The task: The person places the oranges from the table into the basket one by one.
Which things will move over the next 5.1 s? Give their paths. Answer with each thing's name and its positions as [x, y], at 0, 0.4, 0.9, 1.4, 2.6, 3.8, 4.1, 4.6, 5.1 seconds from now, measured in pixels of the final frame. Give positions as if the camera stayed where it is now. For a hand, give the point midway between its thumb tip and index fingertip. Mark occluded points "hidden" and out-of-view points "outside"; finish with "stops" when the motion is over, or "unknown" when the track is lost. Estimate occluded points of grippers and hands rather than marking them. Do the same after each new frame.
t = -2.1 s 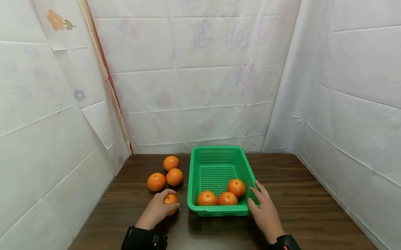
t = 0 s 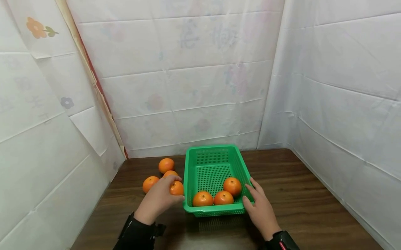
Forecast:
orange: [175, 190] [177, 188] [184, 184] [188, 181] [204, 178] [217, 179] [217, 180] [217, 183] [216, 185]
left hand: [178, 191] [179, 189] [185, 185] [190, 182] [206, 181] [218, 183] [218, 184] [217, 186] [214, 185]

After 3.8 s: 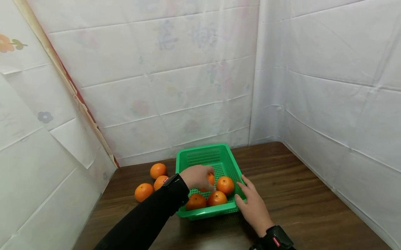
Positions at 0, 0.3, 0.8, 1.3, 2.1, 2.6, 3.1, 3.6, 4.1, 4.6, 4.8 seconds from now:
orange: [209, 180] [209, 182] [209, 184] [209, 186] [209, 189] [209, 189] [208, 188] [206, 188] stops
left hand: [210, 184] [210, 185] [210, 187] [206, 186] [204, 189] [204, 190] [205, 188] [205, 189] [197, 184] [190, 188] [188, 191]

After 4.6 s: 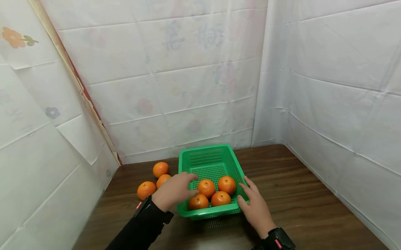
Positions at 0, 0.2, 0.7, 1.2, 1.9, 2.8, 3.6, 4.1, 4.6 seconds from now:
orange: [164, 182] [164, 182] [164, 182] [164, 182] [164, 182] [164, 182] [166, 181] [171, 184] [174, 186]
left hand: [193, 188] [191, 190] [191, 195] [190, 196] [188, 195] [158, 185] [164, 180] [170, 183] [172, 184]

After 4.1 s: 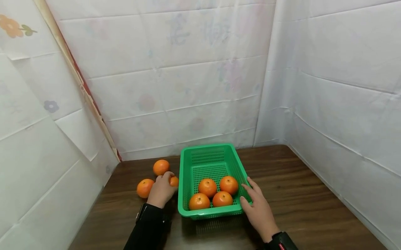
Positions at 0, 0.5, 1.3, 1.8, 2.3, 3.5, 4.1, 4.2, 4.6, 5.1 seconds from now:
orange: [172, 183] [175, 185] [176, 189] [177, 192] hidden hidden [175, 206] [175, 205] [174, 196] [173, 186]
left hand: [170, 181] [173, 182] [177, 186] [178, 189] [177, 190] [181, 202] [175, 207] [174, 206] [172, 197] [173, 189]

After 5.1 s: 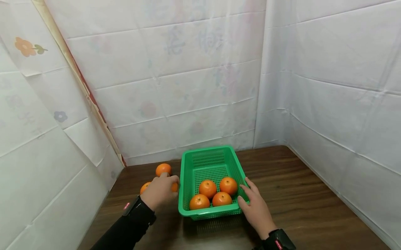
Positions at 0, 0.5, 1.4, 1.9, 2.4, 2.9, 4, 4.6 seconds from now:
orange: [173, 187] [181, 176] [192, 174] [195, 173] [197, 176] [199, 180] [200, 183] [200, 183]
left hand: [174, 190] [181, 178] [192, 177] [194, 177] [196, 180] [197, 184] stops

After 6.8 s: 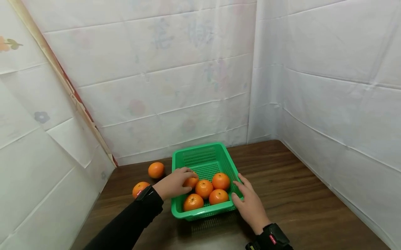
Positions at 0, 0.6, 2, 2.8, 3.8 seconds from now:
left hand: [189, 185] [181, 197] [144, 187] [144, 189] [148, 192]

